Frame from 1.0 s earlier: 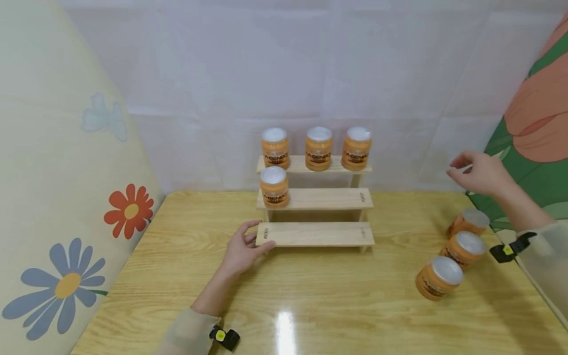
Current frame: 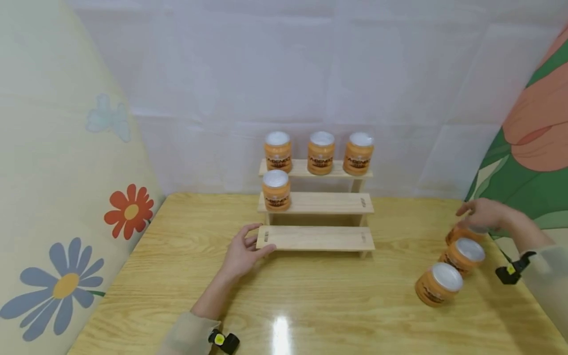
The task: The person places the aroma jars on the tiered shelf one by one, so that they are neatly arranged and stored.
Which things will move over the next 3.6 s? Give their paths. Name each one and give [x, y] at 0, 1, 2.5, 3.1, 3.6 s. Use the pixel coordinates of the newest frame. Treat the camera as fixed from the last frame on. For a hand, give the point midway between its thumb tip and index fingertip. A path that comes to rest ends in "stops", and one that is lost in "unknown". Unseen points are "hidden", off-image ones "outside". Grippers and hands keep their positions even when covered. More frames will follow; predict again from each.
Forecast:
orange aroma jar with silver lid: [463, 233] [455, 227] [390, 183] [345, 188] [325, 187]
right hand: [435, 219] [429, 218] [363, 173] [318, 175] [297, 178]

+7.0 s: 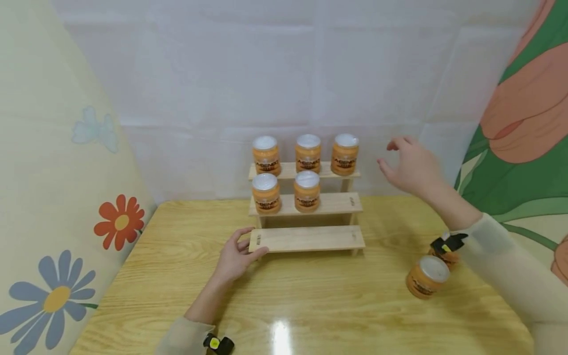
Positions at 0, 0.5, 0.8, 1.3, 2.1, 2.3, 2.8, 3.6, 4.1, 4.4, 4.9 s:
orange aroma jar with silver lid: [446, 254] [446, 254] [446, 254] [446, 254] [448, 249] [448, 247] [446, 247] [415, 200] [393, 175] [389, 175] [375, 178]

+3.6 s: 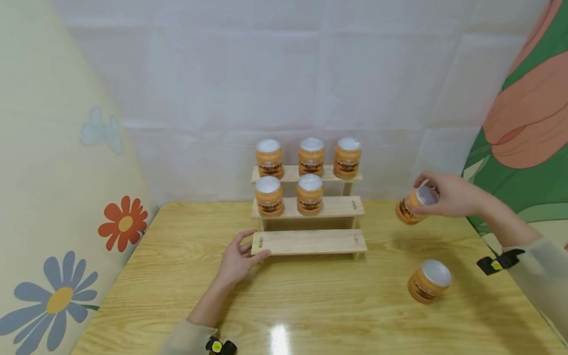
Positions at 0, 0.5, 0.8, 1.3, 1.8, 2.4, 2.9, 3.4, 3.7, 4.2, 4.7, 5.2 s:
orange aroma jar with silver lid: [416, 204] [395, 179] [392, 179] [378, 182] [364, 184] [355, 195] stops
right hand: [391, 199] [379, 166] [371, 165] [355, 168] [343, 172] [333, 185] [334, 187] [337, 185] [338, 187] [338, 186] [364, 185] [389, 207]

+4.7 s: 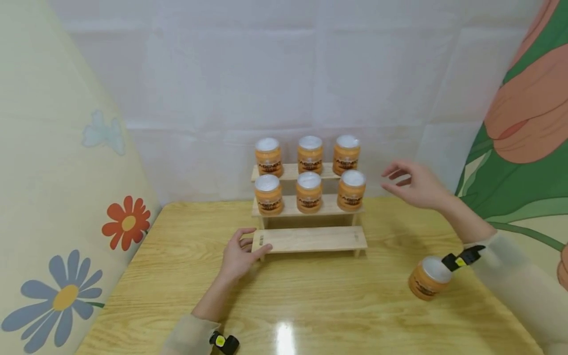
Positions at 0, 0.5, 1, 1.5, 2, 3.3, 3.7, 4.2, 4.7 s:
orange aroma jar with silver lid: [429, 278] [429, 278] [429, 278] [428, 277] [421, 269] [318, 220] [289, 220] [277, 224] [269, 227]
right hand: [363, 182] [388, 204] [394, 242] [400, 272] [396, 265] [296, 214] [267, 214] [254, 218] [243, 225]

